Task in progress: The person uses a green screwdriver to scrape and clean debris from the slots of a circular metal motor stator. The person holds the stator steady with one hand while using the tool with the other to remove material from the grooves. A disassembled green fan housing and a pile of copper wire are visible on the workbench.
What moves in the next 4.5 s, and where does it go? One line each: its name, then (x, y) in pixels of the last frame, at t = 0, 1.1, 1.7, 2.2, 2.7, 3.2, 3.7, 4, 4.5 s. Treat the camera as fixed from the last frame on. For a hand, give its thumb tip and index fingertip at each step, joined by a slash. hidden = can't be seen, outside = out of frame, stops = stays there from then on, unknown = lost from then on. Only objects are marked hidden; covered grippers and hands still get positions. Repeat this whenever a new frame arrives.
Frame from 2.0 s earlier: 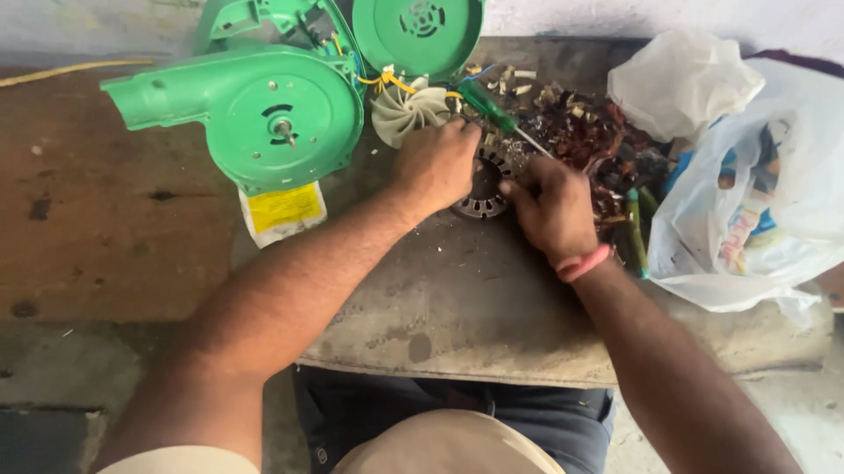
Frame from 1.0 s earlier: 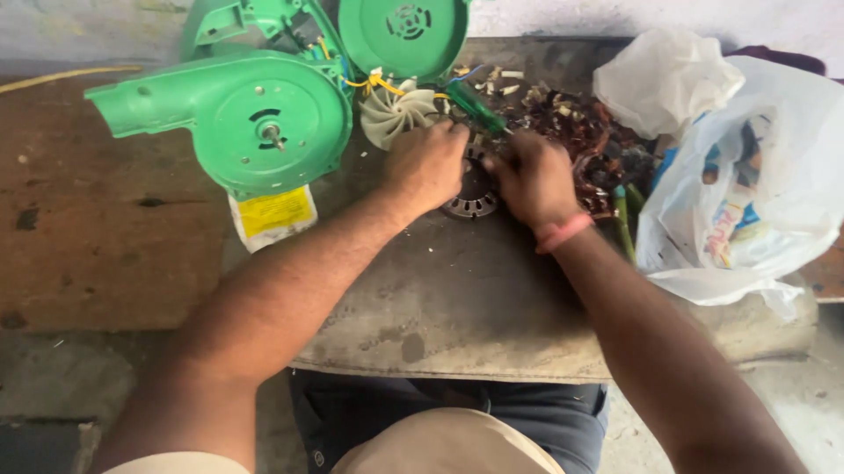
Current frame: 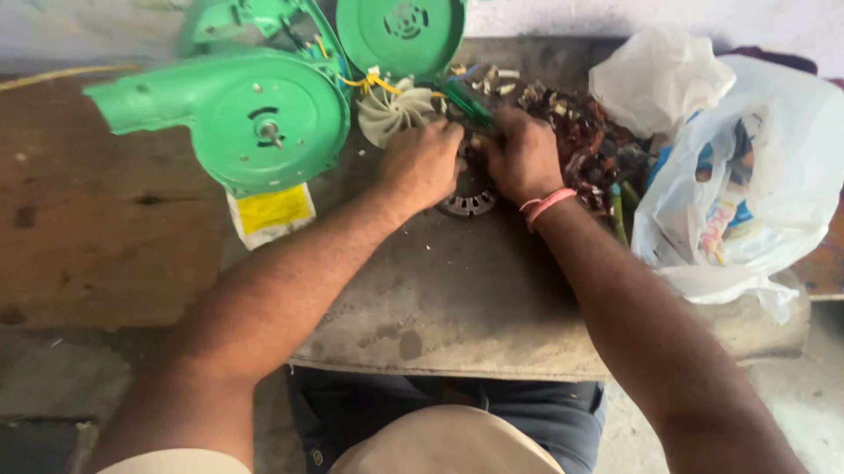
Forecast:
circular slotted metal motor stator: (464, 180) (461, 176) (466, 179) (462, 180) (465, 180) (463, 178) (469, 179) (467, 179) (492, 157)
left hand: (464, 166)/(452, 144) (461, 161)/(450, 140) (457, 163)/(448, 140) (453, 157)/(451, 142) (452, 163)/(453, 140) (464, 162)/(457, 140) (460, 163)/(454, 143) (463, 165)/(449, 143) (489, 171)/(503, 127)
right hand: (480, 142)/(497, 137) (484, 163)/(501, 158) (486, 179)/(507, 175) (488, 176)/(508, 172) (485, 165)/(505, 162) (483, 153)/(499, 145) (490, 145)/(501, 135) (510, 125)/(527, 129) (548, 101)/(565, 111)

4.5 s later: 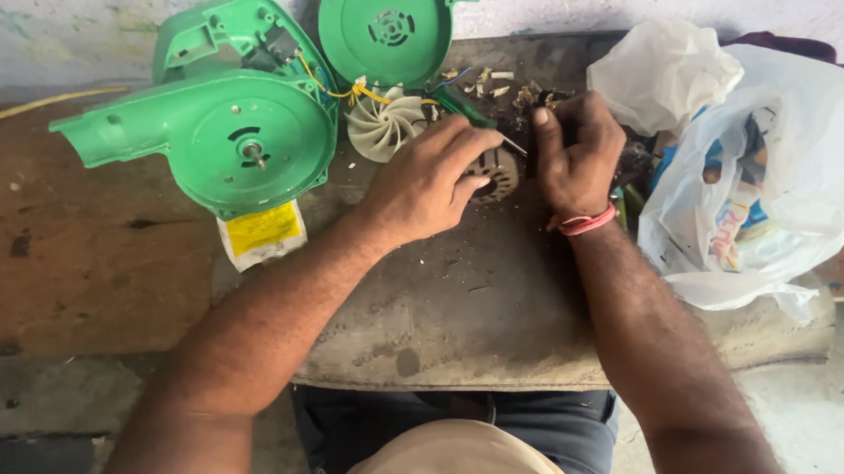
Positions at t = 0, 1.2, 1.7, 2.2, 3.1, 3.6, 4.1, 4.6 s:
circular slotted metal motor stator: (483, 171) (468, 182) (463, 175) (472, 185) (458, 188) stops
left hand: (481, 186)/(494, 140) (473, 135)/(471, 153) (455, 162)/(451, 123) (464, 168)/(464, 139) (442, 167)/(449, 148) stops
right hand: (543, 109)/(562, 118) (539, 115)/(552, 121) (493, 159)/(510, 145) (496, 149)/(507, 143) (485, 191)/(501, 189) (481, 180)/(496, 177) (484, 166)/(500, 160) (487, 154)/(490, 145)

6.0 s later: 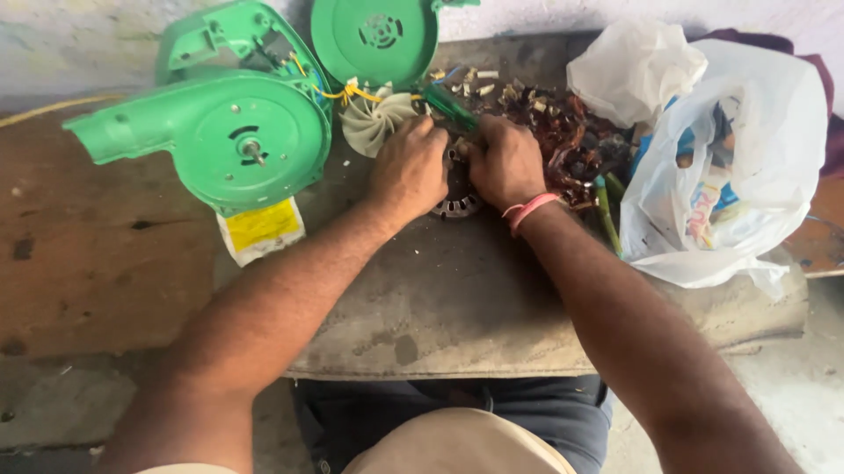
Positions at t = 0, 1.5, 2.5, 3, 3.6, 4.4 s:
right hand: (466, 146)/(480, 144) (470, 153)/(481, 149) (469, 171)/(483, 167) (477, 183)/(490, 180) (474, 178)/(488, 175) (474, 185)/(490, 183)

